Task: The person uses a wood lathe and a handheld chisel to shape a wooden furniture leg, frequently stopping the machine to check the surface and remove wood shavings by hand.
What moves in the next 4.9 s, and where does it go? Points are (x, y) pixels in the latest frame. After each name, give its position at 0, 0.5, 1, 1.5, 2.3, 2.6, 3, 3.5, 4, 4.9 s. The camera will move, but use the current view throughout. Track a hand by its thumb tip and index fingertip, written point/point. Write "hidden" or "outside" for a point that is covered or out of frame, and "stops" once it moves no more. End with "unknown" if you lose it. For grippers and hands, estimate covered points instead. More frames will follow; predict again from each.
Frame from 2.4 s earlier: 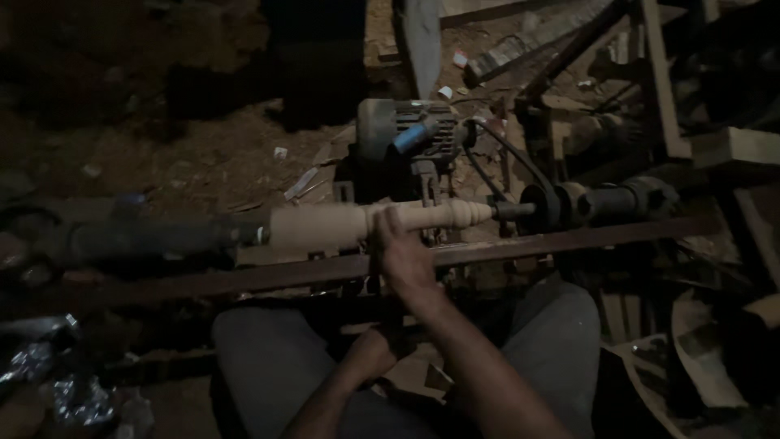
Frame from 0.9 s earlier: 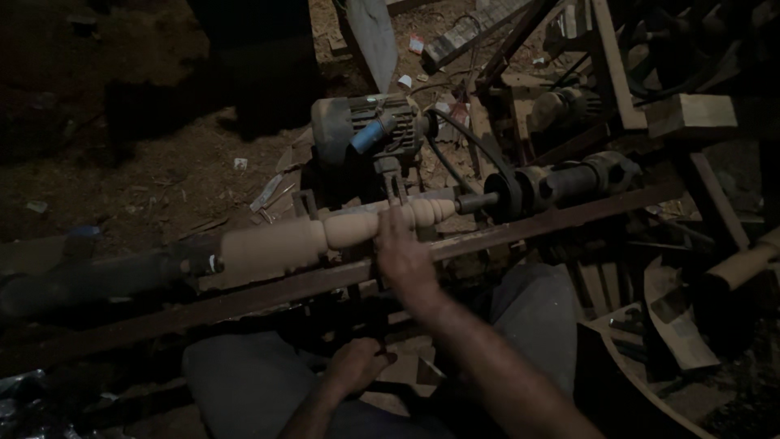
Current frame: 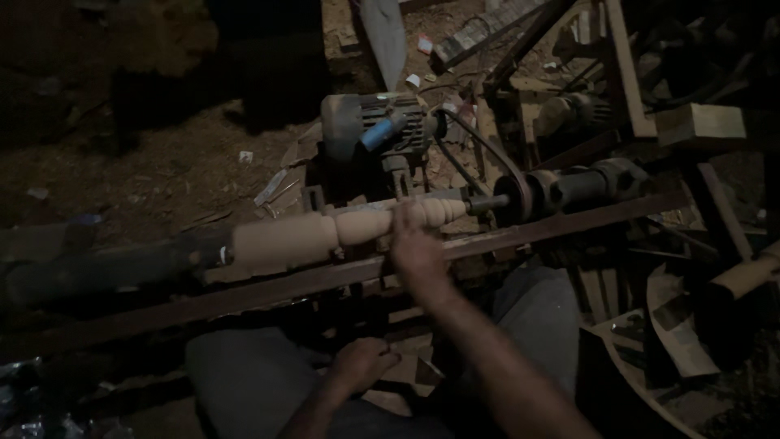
small dark piece of sandpaper: (401, 215) (365, 219) (382, 218) (363, 218) (355, 219) (350, 219) (347, 220) (377, 222) (372, 216) (384, 217)
left hand: (399, 354)/(383, 364) (399, 358)/(381, 366) (394, 354)/(371, 365) (393, 362)/(368, 375) (394, 362)/(376, 372) (396, 363)/(375, 373) (394, 364)/(376, 376) (400, 359)/(387, 368) (397, 358)/(372, 372) (397, 357)/(378, 371)
right hand: (399, 245)/(394, 202) (379, 243)/(376, 206) (375, 231)/(376, 213) (368, 239)/(355, 209) (368, 236)/(355, 213) (367, 232)/(350, 210) (364, 234)/(358, 223) (377, 239)/(359, 215) (376, 234)/(364, 214) (384, 233)/(368, 217)

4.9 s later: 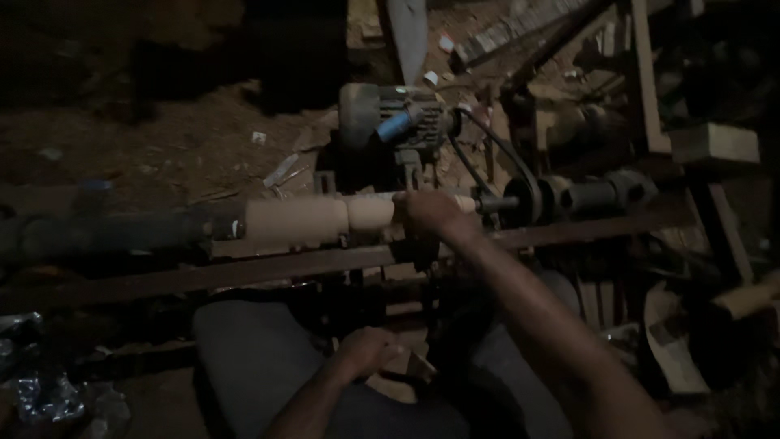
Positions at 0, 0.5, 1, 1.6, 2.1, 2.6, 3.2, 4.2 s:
small dark piece of sandpaper: (401, 206) (367, 187) (462, 291) (381, 202) (396, 207) (414, 202) (376, 283) (373, 222)
left hand: (402, 345)/(382, 358) (399, 339)/(382, 350) (396, 333)/(377, 345) (396, 335)/(380, 339) (396, 337)/(381, 349) (393, 335)/(379, 341) (382, 328)/(381, 331) (389, 325)/(391, 317)
right hand: (400, 221)/(385, 204) (390, 194)/(380, 178) (472, 294)/(463, 280) (392, 227)/(389, 190) (398, 232)/(401, 195) (409, 223)/(413, 186) (391, 293)/(378, 276) (387, 231)/(382, 207)

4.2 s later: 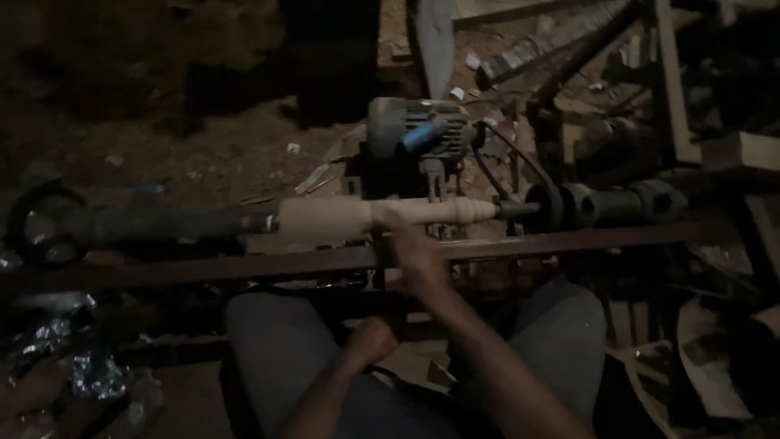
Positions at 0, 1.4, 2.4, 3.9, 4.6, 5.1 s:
small dark piece of sandpaper: (390, 227) (388, 220) (417, 229) (381, 226) (378, 228) (419, 248)
left hand: (400, 332)/(402, 325) (410, 263)/(396, 239) (418, 254)/(408, 235) (391, 242)/(375, 233) (386, 240)/(374, 234) (401, 262)/(397, 253)
right hand: (403, 236)/(399, 213) (378, 208)/(385, 204) (421, 215)/(419, 208) (388, 231)/(370, 215) (381, 230)/(363, 214) (442, 258)/(421, 244)

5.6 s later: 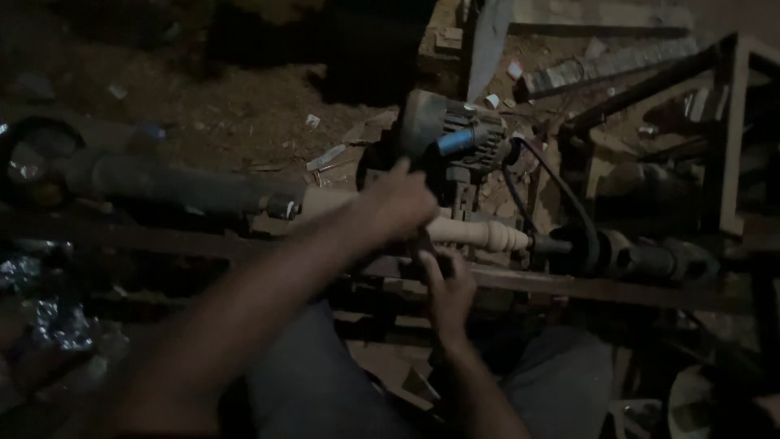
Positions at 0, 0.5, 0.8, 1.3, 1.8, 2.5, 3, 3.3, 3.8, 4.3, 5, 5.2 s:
small dark piece of sandpaper: (422, 237) (422, 231) (423, 227) (442, 226) (438, 222) (432, 221) (422, 224) (475, 218) (432, 222) (409, 255) (429, 225) (419, 224)
left hand: (416, 225)/(417, 229) (418, 206)/(418, 207) (426, 202)/(424, 202) (444, 192)/(446, 197) (430, 211)/(439, 202) (418, 216)/(429, 204) (408, 216)/(417, 206) (451, 209)/(464, 197) (390, 133)/(391, 118) (380, 274)/(374, 249) (433, 203)/(431, 205) (426, 203)/(425, 199)
right hand: (425, 256)/(431, 251) (418, 243)/(433, 249) (423, 240)/(438, 243) (435, 237)/(446, 239) (438, 230)/(447, 226) (425, 234)/(439, 232) (425, 234)/(441, 230) (465, 224)/(477, 225) (445, 242)/(443, 210) (415, 277)/(418, 248) (422, 238)/(430, 234) (414, 230)/(429, 234)

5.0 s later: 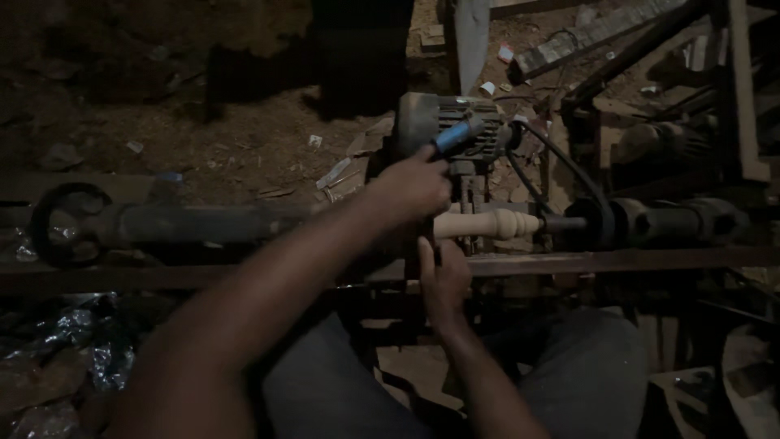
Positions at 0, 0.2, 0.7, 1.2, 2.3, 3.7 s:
small dark piece of sandpaper: (425, 229) (418, 229) (415, 229) (490, 310) (459, 343) (650, 388)
left hand: (426, 207)/(424, 209) (421, 207)/(419, 203) (423, 198)/(420, 200) (470, 311)/(476, 302) (448, 364)/(441, 353) (426, 369)/(415, 357)
right hand: (420, 243)/(429, 238) (413, 235)/(429, 237) (416, 235)/(430, 238) (495, 323)/(502, 308) (476, 343)/(476, 324) (664, 408)/(655, 395)

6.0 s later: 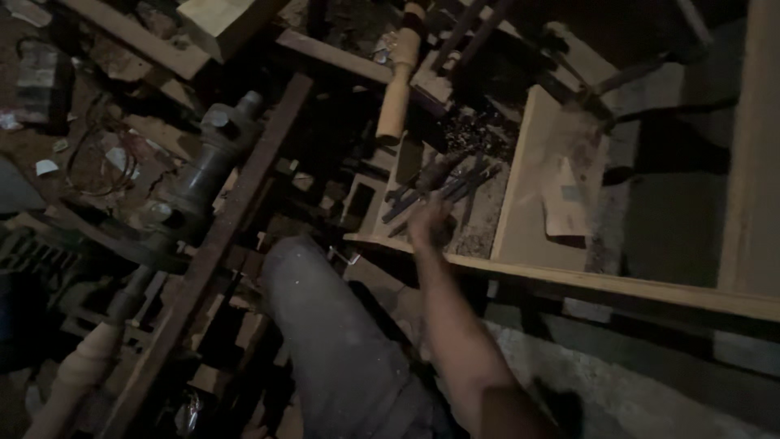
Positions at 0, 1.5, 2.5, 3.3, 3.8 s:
left hand: (270, 421)/(267, 419) outside outside outside outside
right hand: (422, 199)/(424, 192) (394, 249)/(403, 247) outside outside outside

